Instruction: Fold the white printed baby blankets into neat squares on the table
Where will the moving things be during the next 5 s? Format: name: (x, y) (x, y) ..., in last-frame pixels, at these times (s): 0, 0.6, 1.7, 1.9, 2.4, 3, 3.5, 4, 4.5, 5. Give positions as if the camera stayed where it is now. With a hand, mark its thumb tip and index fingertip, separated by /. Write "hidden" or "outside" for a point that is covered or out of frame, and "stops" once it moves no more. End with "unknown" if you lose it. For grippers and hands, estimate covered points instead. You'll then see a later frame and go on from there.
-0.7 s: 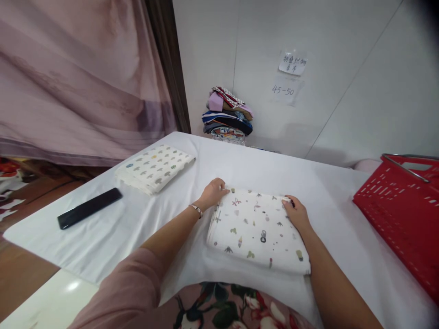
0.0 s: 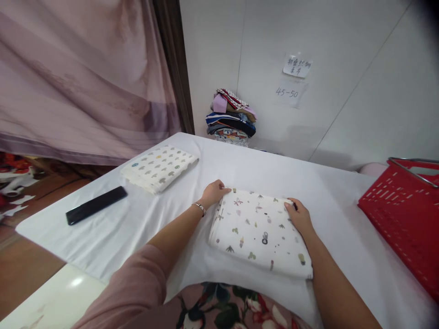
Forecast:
left hand: (230, 190)/(224, 190) (230, 187)/(225, 187) (248, 209)/(247, 194) (249, 208)/(248, 193) (248, 207)/(248, 193) (247, 218)/(245, 200) (248, 215)/(245, 200) (245, 232)/(243, 213) (238, 224)/(238, 212) (228, 216)/(223, 206)
right hand: (287, 204)/(287, 200) (287, 204)/(288, 201) (288, 202)/(287, 198) (277, 205)/(281, 189) (263, 212)/(263, 198) (260, 233)/(260, 214) (283, 225)/(284, 212) (268, 245)/(268, 226) (284, 246)/(286, 228) (297, 247)/(299, 230)

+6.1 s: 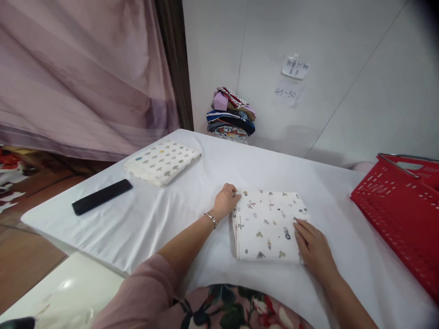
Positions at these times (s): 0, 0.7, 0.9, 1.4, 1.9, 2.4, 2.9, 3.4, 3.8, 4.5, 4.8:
left hand: (238, 195)/(237, 193) (237, 188)/(235, 189) (237, 189)/(236, 188) (237, 188)/(235, 190) (236, 188)/(235, 191) (236, 188)/(234, 192) (237, 188)/(234, 192) (235, 186)/(235, 193) (234, 186)/(236, 191) (238, 214)/(236, 215) (242, 222)/(237, 227)
right hand: (297, 234)/(293, 224) (291, 227)/(285, 216) (287, 206)/(284, 195) (295, 192)/(294, 194) (293, 193)/(293, 194) (292, 192)/(291, 193) (261, 200)/(259, 188) (251, 203)/(250, 191) (238, 206)/(238, 192) (242, 202)/(240, 193) (244, 202)/(240, 193)

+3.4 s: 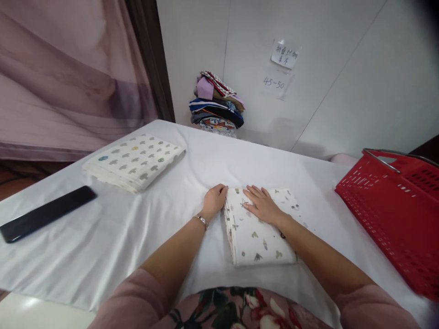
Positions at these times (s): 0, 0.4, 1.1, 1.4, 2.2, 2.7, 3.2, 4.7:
white baby blanket with small mixed prints: (263, 228) (268, 224) (271, 225) (271, 226) (273, 226) (272, 223) (268, 222) (263, 221)
left hand: (227, 187)/(227, 194) (225, 187)/(228, 192) (232, 220)/(229, 220) (237, 228)/(232, 234) (242, 264)/(239, 269) (238, 214)/(231, 219) (233, 218)/(231, 222) (252, 228)/(246, 205)
right hand: (245, 205)/(243, 191) (231, 210)/(230, 193) (235, 205)/(232, 194) (237, 204)/(232, 194) (236, 205)/(232, 194) (237, 205)/(232, 194) (230, 199)/(225, 189) (244, 200)/(241, 187)

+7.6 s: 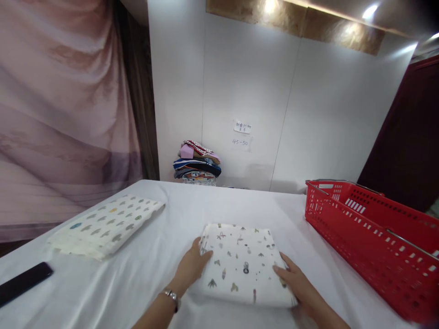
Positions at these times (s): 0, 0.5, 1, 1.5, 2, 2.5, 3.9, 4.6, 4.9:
white baby blanket with small mixed prints: (242, 261) (237, 267) (234, 267) (238, 272) (239, 272) (229, 265) (230, 272) stops
left hand: (207, 251)/(200, 240) (215, 262)/(210, 244) (216, 265)/(211, 247) (218, 266)/(213, 248) (206, 253)/(199, 256) (199, 232)/(196, 228) (191, 234)/(188, 240) stops

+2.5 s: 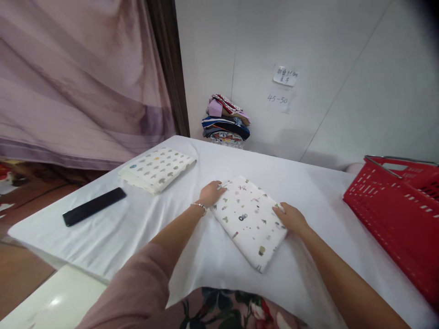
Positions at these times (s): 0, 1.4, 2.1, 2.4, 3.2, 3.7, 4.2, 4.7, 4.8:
white baby blanket with small mixed prints: (249, 219) (249, 224) (250, 225) (249, 224) (248, 217) (239, 213) (239, 207) stops
left hand: (224, 188)/(221, 184) (217, 189)/(214, 193) (217, 188)/(214, 192) (217, 188)/(214, 193) (219, 189)/(216, 188) (220, 182)/(218, 177) (240, 253)/(245, 237) (236, 251)/(246, 238) (231, 253)/(244, 240)
right hand: (274, 207)/(277, 208) (238, 177)/(235, 178) (221, 191)/(220, 182) (224, 191)/(225, 181) (276, 207)/(278, 203) (274, 213)/(271, 217) (285, 220)/(278, 220) (282, 224)/(277, 219) (282, 225)/(277, 214)

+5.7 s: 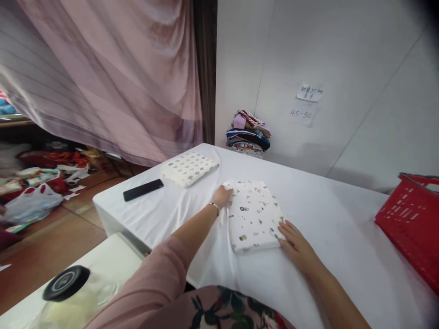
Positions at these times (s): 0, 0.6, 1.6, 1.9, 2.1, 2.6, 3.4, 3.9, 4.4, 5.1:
white baby blanket with small mixed prints: (253, 213) (253, 212) (252, 216) (251, 217) (251, 220) (252, 219) (256, 218) (266, 216) (267, 213) (268, 213)
left hand: (232, 190)/(226, 188) (232, 183)/(229, 180) (246, 195)/(243, 187) (245, 193)/(241, 185) (245, 194)/(241, 185) (245, 189)/(241, 182) (236, 184)/(235, 188) (239, 196)/(237, 199) (248, 188)/(245, 187) (251, 183)/(246, 186)
right hand: (280, 240)/(276, 227) (282, 240)/(276, 227) (266, 209)/(268, 199) (253, 201)/(256, 190) (252, 195)/(255, 186) (256, 194)/(260, 186) (291, 220)/(290, 211) (283, 212)/(281, 201) (271, 225)/(269, 216) (271, 225)/(269, 216)

